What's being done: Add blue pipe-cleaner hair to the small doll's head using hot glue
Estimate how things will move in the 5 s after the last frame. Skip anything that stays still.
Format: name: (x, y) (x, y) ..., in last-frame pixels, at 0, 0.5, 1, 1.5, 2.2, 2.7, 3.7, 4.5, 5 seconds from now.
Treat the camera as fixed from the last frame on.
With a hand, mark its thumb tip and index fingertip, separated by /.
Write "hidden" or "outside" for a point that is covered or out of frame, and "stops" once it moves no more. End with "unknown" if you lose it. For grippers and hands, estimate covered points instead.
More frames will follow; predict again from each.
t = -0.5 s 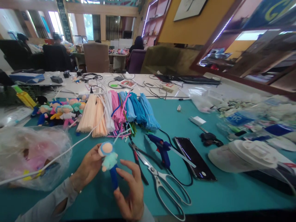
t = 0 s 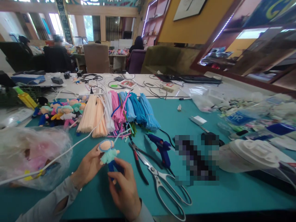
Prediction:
small pipe-cleaner doll with mint top and blue trousers: (110, 157) (101, 153) (92, 151) (92, 151) (93, 151) (92, 151) (93, 152) (94, 152) (97, 159)
short blue pipe-cleaner piece: hidden hidden hidden hidden hidden hidden (107, 146) (113, 144) (110, 144)
left hand: (102, 150)/(109, 143) (98, 140)/(101, 139) (90, 138)/(92, 138) (89, 138)/(93, 138) (89, 139)/(94, 138) (91, 139)/(93, 139) (91, 139)/(95, 139) (91, 139)/(95, 138) (97, 142)/(102, 144)
right hand: (115, 177)/(108, 175) (114, 181)/(111, 174) (123, 168)/(118, 171) (114, 151)/(111, 150) (113, 151)/(111, 150) (117, 145)/(115, 142) (107, 147)/(107, 147) (115, 146)/(112, 148) (111, 142)/(112, 148)

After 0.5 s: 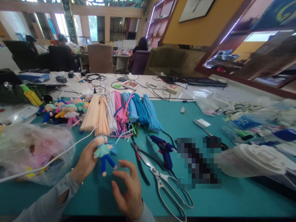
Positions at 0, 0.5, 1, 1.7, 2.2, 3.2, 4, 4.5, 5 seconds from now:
small pipe-cleaner doll with mint top and blue trousers: (104, 152) (94, 149) (95, 149) (95, 150) (95, 149) (96, 150) (96, 151) (99, 157) (102, 161)
short blue pipe-cleaner piece: hidden hidden hidden hidden hidden (109, 145) (115, 144) (113, 144) (112, 142)
left hand: (100, 139)/(104, 138) (93, 137)/(95, 136) (92, 137)/(96, 137) (92, 137)/(97, 137) (94, 137)/(96, 138) (94, 137)/(98, 138) (94, 138)/(98, 137) (100, 141)/(105, 143) (104, 146)/(109, 145)
right hand: (116, 180)/(113, 173) (125, 168)/(121, 170) (116, 151)/(113, 149) (115, 151)/(113, 149) (119, 145)/(117, 142) (110, 147)/(109, 146) (117, 145)/(114, 147) (114, 142)/(115, 147) (111, 141)/(114, 147)

